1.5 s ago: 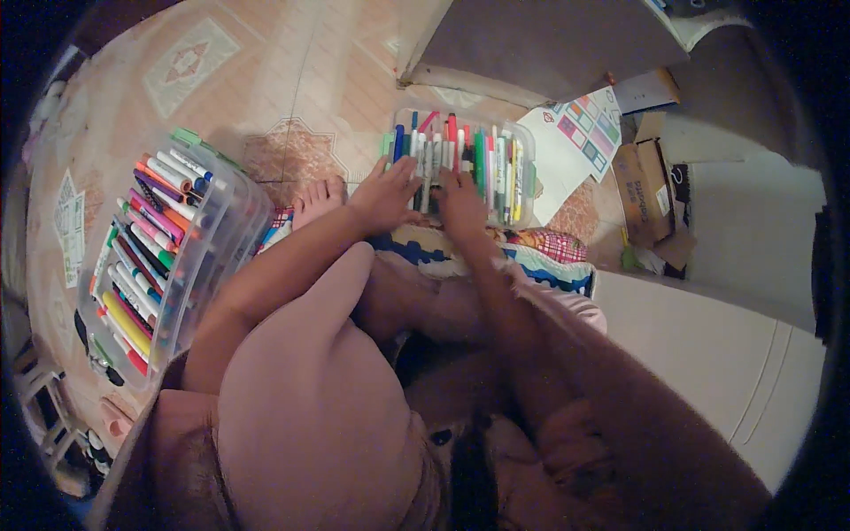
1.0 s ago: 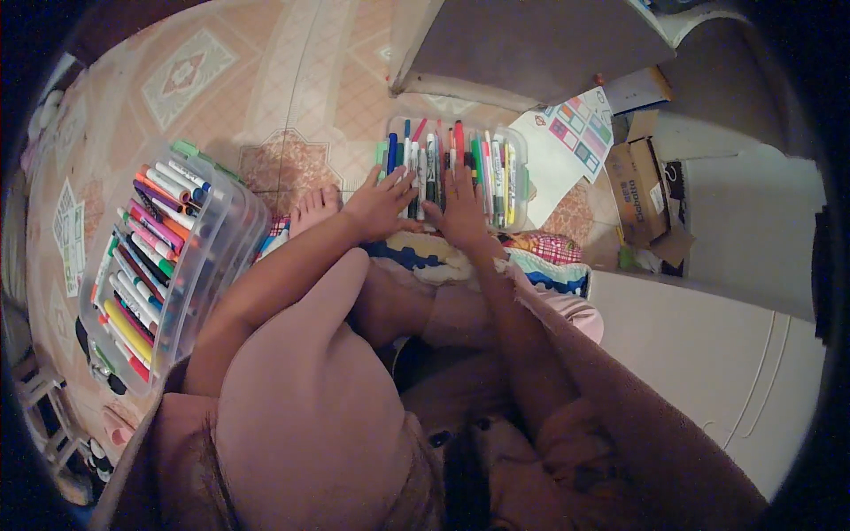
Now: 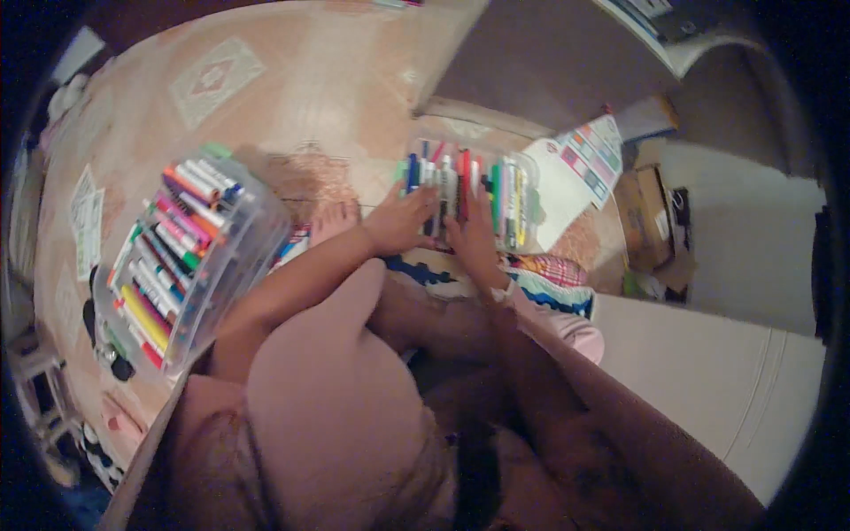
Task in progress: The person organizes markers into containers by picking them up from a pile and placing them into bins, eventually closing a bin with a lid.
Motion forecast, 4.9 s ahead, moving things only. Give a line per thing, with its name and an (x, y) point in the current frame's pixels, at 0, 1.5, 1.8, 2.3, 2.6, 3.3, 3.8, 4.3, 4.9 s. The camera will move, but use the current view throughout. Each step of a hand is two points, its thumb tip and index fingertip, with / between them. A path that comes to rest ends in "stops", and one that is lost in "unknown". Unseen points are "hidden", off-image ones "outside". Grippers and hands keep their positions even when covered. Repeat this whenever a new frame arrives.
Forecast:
clear marker tray with green latches and a thick yellow marker: (169, 263) (375, 157) (480, 185) (464, 191) (463, 190) (458, 185) stops
left hand: (427, 239)/(431, 198) (242, 205)/(196, 160) (405, 186)/(399, 142) (397, 191)/(393, 153) (395, 188)/(391, 151) (384, 183)/(372, 153) (389, 179)/(370, 161) (385, 180)/(373, 157) (391, 174)/(381, 161)
right hand: (440, 220)/(463, 187) (519, 156)/(510, 141) (546, 206)/(546, 203) (534, 204)/(534, 216) (531, 202)/(531, 214) (524, 199)/(521, 202) (525, 197)/(519, 195) (522, 199)/(521, 195) (521, 198)/(522, 201)

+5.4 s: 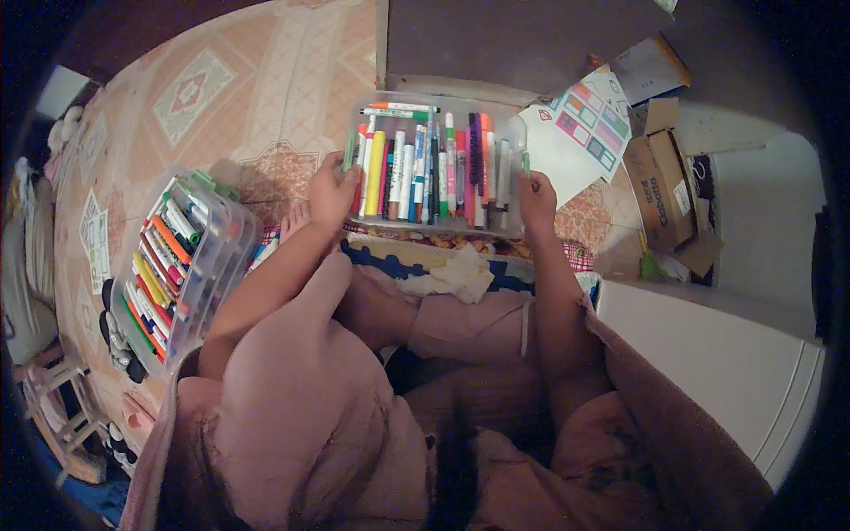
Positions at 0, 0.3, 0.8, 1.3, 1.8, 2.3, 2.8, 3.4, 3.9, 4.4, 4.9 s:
left hand: (354, 166)/(346, 155) (351, 166)/(344, 155) (359, 161)/(350, 150) (355, 168)/(349, 156) (351, 165)/(346, 156) (347, 156)/(348, 135) (337, 151)/(344, 131) (354, 157)/(344, 154) (348, 157)/(338, 154) (345, 164)/(336, 159) (345, 164)/(339, 151)

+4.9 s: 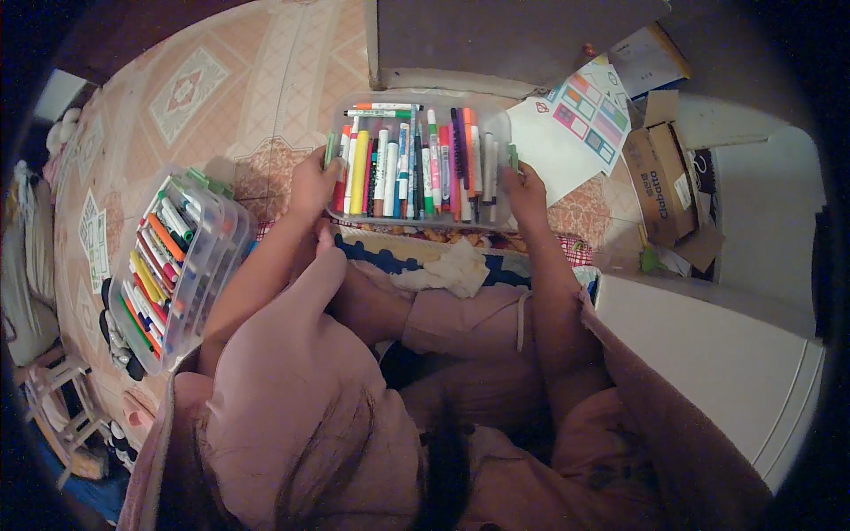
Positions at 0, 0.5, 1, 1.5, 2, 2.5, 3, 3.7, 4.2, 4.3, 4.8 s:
clear marker tray with green latches and green, orange and yellow markers: (161, 267) (161, 267) (161, 267) (161, 267) (161, 267) (161, 267) (169, 269) (389, 151) (420, 156) stops
left hand: (337, 161)/(330, 148) (338, 160)/(333, 148) (337, 151)/(339, 148) (336, 155)/(327, 141) (315, 179)/(282, 144) (135, 334)/(128, 325) (143, 338)/(130, 331) (302, 175)/(276, 141) (338, 156)/(316, 133) (337, 152)/(315, 131) (343, 151)/(327, 127)
right hand: (505, 171)/(508, 165) (501, 170)/(505, 165) (500, 171)/(503, 167) (504, 172)/(508, 167) (508, 171)/(508, 167) (485, 160)/(493, 144) (222, 203)/(225, 194) (503, 171)/(510, 153) (511, 170)/(517, 174) (509, 169)/(514, 170) (515, 170)/(521, 174)

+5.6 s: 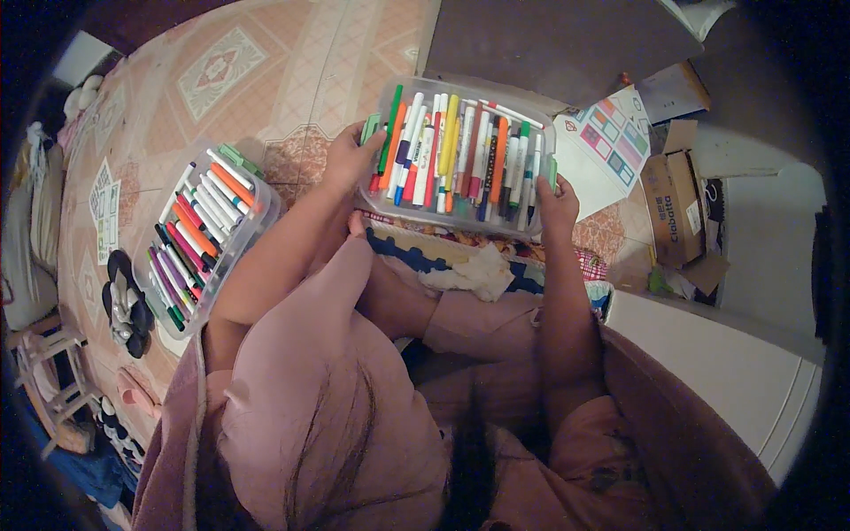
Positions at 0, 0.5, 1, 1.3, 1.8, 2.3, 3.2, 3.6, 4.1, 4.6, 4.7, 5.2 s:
clear marker tray with green latches and purple, orange and white markers: (201, 234) (201, 234) (201, 234) (201, 234) (199, 240) (195, 196) (471, 154) stops
left hand: (384, 133)/(374, 127) (380, 133)/(368, 124) (226, 196)/(185, 163) (145, 301)/(135, 298) (163, 313)/(138, 306) (135, 278)/(100, 264) (375, 147)/(361, 100) (370, 141)/(355, 92) (379, 144)/(354, 102) (382, 138)/(374, 132) stops
right hand: (541, 178)/(548, 174) (544, 181)/(552, 177) (560, 177)/(575, 167) (326, 165)/(330, 143) (262, 202)/(260, 176) (309, 162)/(311, 121) (557, 195)/(563, 200) (554, 193)/(559, 198) (554, 190)/(563, 192) (558, 181)/(565, 176) stops

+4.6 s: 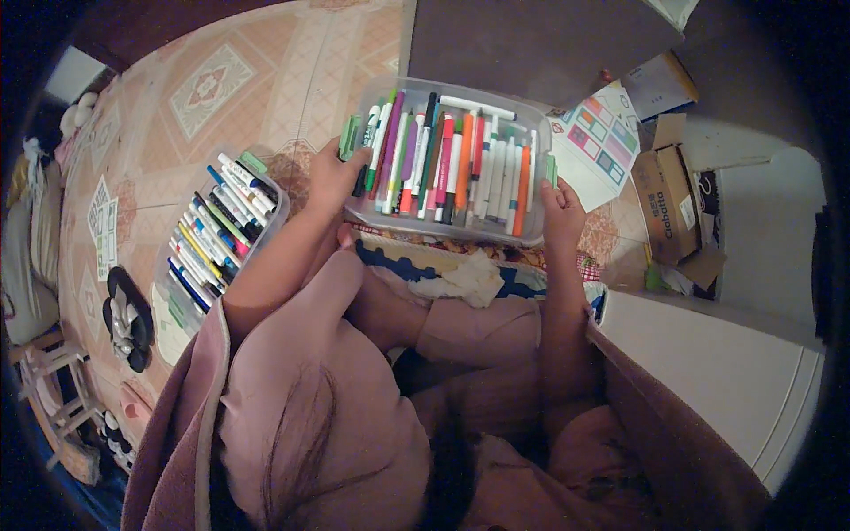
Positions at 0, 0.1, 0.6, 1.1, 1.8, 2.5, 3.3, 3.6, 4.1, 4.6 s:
clear marker tray with green latches and mostly white and blue markers: (220, 231) (220, 231) (220, 231) (220, 231) (227, 241) (221, 229) (460, 155) (455, 151) (462, 153) (455, 153)
left hand: (366, 151)/(358, 145) (366, 151)/(359, 148) (365, 151)/(357, 152) (225, 200)/(194, 176) (186, 312)/(168, 310) (174, 299)/(170, 288) (360, 157)/(350, 116) (353, 152)/(344, 113) (363, 149)/(352, 111) (372, 149)/(366, 137)
right hand: (544, 184)/(552, 179) (543, 184)/(552, 178) (541, 186)/(551, 177) (518, 199)/(522, 187) (291, 192)/(296, 180) (303, 191)/(303, 176) (561, 229)/(562, 207) (555, 207)/(555, 202) (560, 206)/(563, 202) (568, 182)/(547, 177)

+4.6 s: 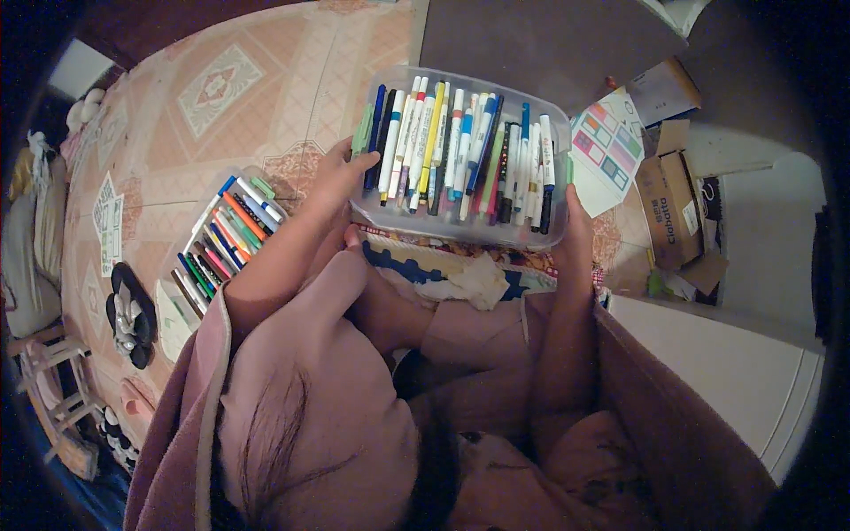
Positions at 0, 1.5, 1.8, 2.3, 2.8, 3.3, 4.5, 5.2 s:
white marker with a dark cap: (547, 170) (547, 170) (547, 170) (547, 170) (547, 170) (535, 149) (536, 149) (544, 185)
left hand: (379, 152)/(373, 140) (367, 157)/(362, 135) (366, 157)/(359, 136) (361, 157)/(358, 139) (350, 155)/(350, 145) (345, 152)/(345, 144) (220, 203)/(203, 184) (195, 304)/(195, 306)
right hand: (572, 187)/(551, 182) (568, 189)/(565, 179) (565, 183)/(558, 173) (559, 187)/(555, 178) (548, 182)/(548, 174) (535, 187)/(543, 177) (541, 183)/(550, 164) (300, 223)/(303, 201)

